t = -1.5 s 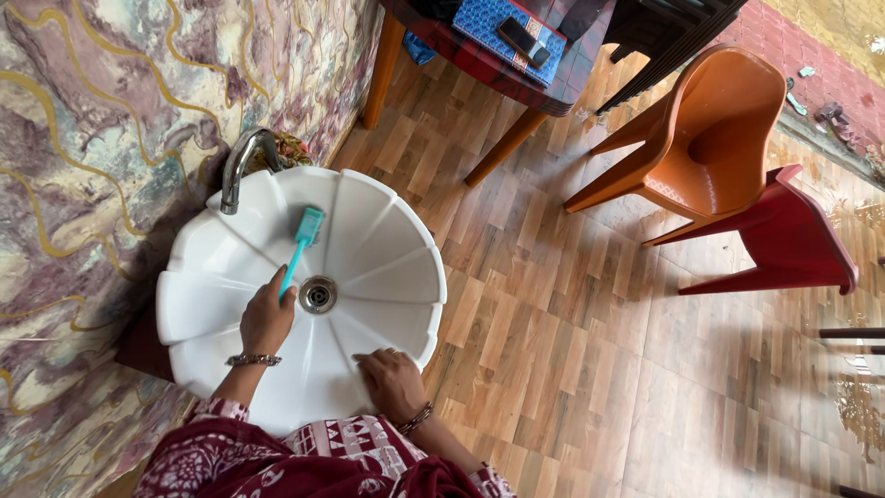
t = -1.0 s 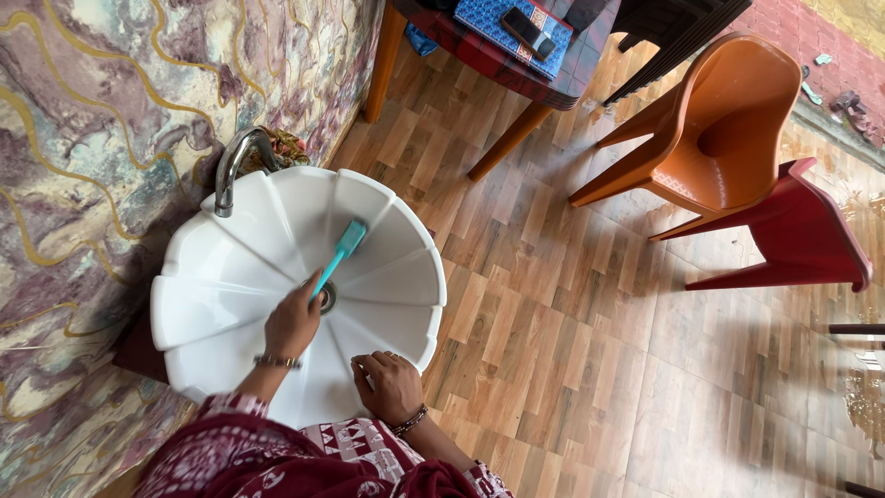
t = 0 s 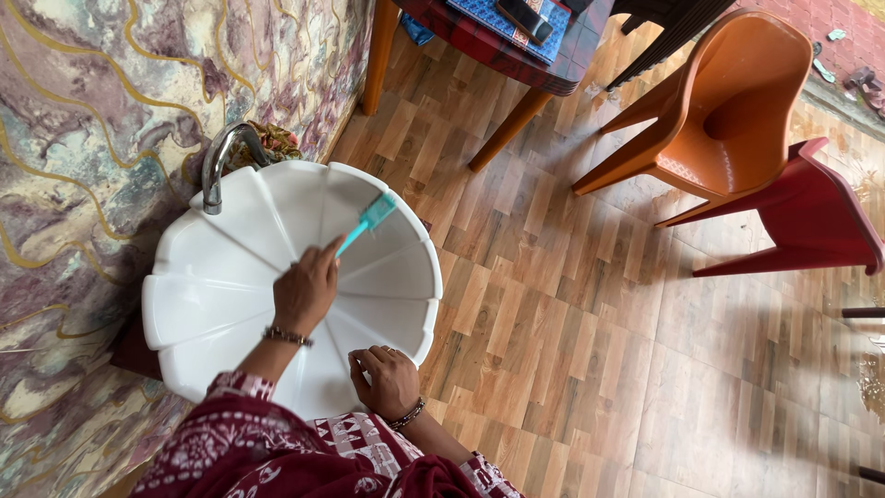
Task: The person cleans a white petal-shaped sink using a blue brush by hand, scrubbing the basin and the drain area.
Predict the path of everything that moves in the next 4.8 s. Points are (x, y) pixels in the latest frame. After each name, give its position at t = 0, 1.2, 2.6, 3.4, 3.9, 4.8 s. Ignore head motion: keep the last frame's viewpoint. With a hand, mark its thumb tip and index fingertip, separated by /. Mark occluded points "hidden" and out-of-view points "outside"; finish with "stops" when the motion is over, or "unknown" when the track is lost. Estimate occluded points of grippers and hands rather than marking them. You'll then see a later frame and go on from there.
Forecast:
turquoise scrub brush: (357, 231) (356, 227) (319, 270) (338, 253) (340, 252) (324, 272)
left hand: (337, 263)/(340, 235) (337, 253)/(343, 229) (301, 305)/(304, 277) (326, 284)/(327, 257) (320, 285)/(324, 258) (308, 302)/(312, 277)

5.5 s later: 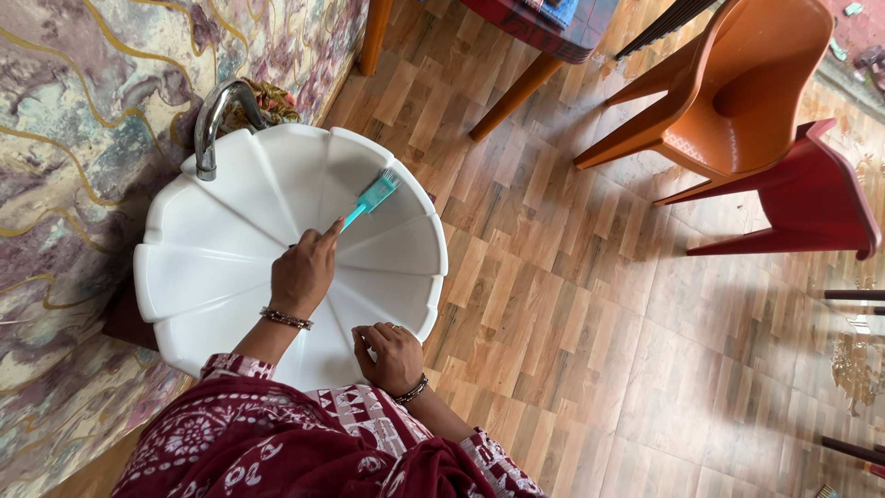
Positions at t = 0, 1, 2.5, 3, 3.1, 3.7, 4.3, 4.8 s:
turquoise scrub brush: (353, 216) (331, 262) (331, 290) (400, 295) (397, 295) (379, 301) (347, 299) (339, 296)
left hand: (333, 246)/(340, 218) (309, 293)/(317, 266) (313, 323)/(319, 296) (368, 322)/(386, 293) (365, 323)/(383, 293) (348, 329)/(361, 301) (325, 323)/(334, 298) (321, 322)/(330, 297)
right hand: (357, 335)/(358, 335) (356, 335)/(357, 336) (352, 344)/(367, 359) stops

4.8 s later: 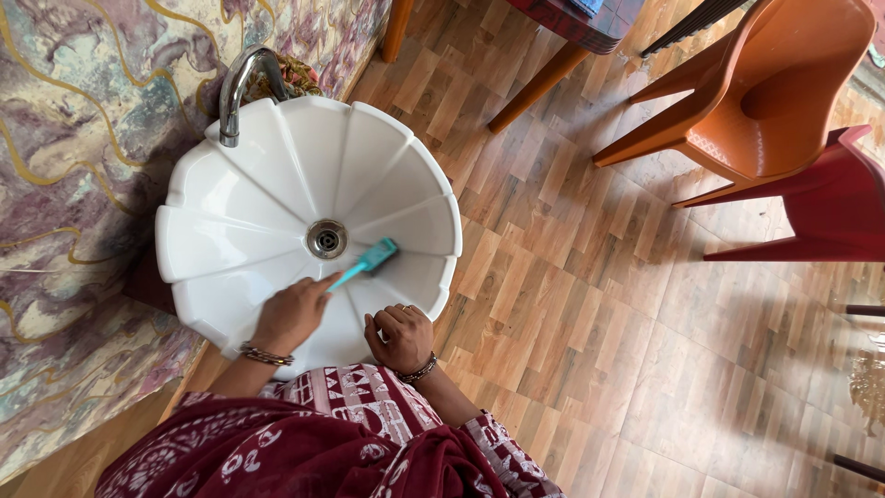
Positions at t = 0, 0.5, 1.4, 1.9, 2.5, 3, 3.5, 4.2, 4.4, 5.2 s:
turquoise scrub brush: (350, 273) (379, 275) (381, 283) (398, 267) (372, 259) (421, 311) (360, 302) (309, 331) (293, 346) (260, 302)
left hand: (330, 297)/(341, 273) (351, 299)/(360, 276) (363, 306)/(372, 290) (192, 263)/(174, 228) (159, 230)/(119, 189) (155, 225)/(117, 182) (161, 226)/(122, 184) (165, 230)/(125, 189) (165, 229)/(124, 189) (159, 228)/(121, 189)
right hand: (367, 317)/(382, 333) (366, 313)/(381, 329) (386, 316)/(394, 298) (435, 278)/(443, 269) (409, 271)/(415, 260) (452, 323)/(459, 323) (379, 321)/(393, 318) (321, 337)/(339, 339) (299, 360)/(315, 356) (259, 331)/(276, 330)

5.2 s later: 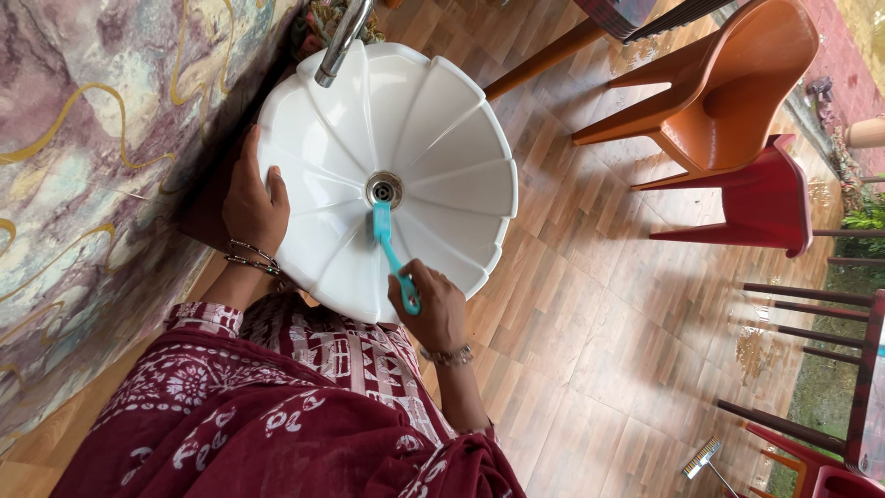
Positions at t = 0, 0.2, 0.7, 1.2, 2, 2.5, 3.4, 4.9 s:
turquoise scrub brush: (391, 256) (390, 268) (377, 250) (351, 264) (371, 240) (332, 229) (363, 220) (383, 226)
left hand: (275, 171)/(252, 127) (271, 165)/(252, 127) (270, 163)/(254, 129) (260, 161)/(253, 131) (253, 159)/(251, 132) (252, 159)/(251, 132) (247, 157)/(251, 132) (263, 160)/(254, 135)
right hand: (390, 283)/(406, 284) (394, 284)/(409, 284) (369, 275)/(385, 277) (345, 289)/(361, 286) (366, 257)/(376, 259) (332, 260)/(345, 256) (351, 248)/(363, 244) (382, 270)/(388, 249)

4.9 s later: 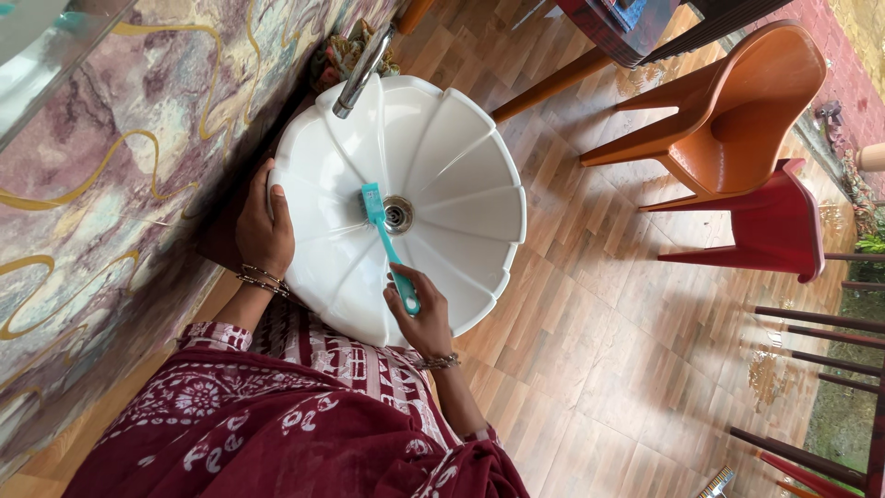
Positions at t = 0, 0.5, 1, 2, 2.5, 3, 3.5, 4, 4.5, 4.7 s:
turquoise scrub brush: (390, 249) (389, 226) (415, 239) (415, 209) (409, 232) (401, 165) (373, 225) (365, 190) (371, 194) (393, 240)
left hand: (277, 186)/(268, 160) (280, 185)/(270, 159) (285, 184)/(275, 159) (303, 230)/(273, 210) (283, 235)/(269, 218) (298, 243)/(286, 215) (292, 242)/(275, 221) (292, 243)/(276, 222) (286, 244)/(270, 223) (285, 243)/(269, 222)
right hand: (388, 292)/(395, 271) (410, 271)/(416, 244) (430, 281)/(437, 255) (430, 249)/(428, 226) (431, 265)/(425, 242) (422, 209)/(418, 184) (407, 260)/(395, 240) (392, 231)/(384, 205) (402, 233)/(395, 209) (419, 267)/(410, 251)

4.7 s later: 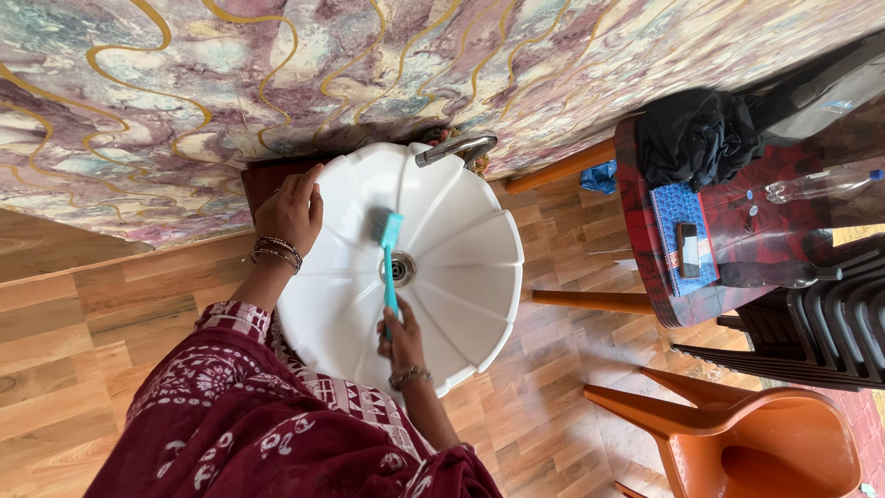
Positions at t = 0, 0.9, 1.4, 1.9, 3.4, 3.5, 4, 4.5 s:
turquoise scrub brush: (389, 270) (395, 260) (395, 255) (406, 220) (362, 251) (372, 260) (360, 253) (395, 284)
left hand: (315, 188)/(319, 165) (317, 188)/(322, 166) (319, 188)/(322, 167) (319, 189)/(324, 168) (300, 169)/(315, 167) stops
right hand: (388, 305)/(393, 290) (395, 301)/(399, 287) (397, 298)/(399, 284) (402, 261)/(414, 245) (396, 290)/(393, 265) (406, 294)/(402, 270) (392, 287)/(389, 262) (422, 310)/(418, 289)

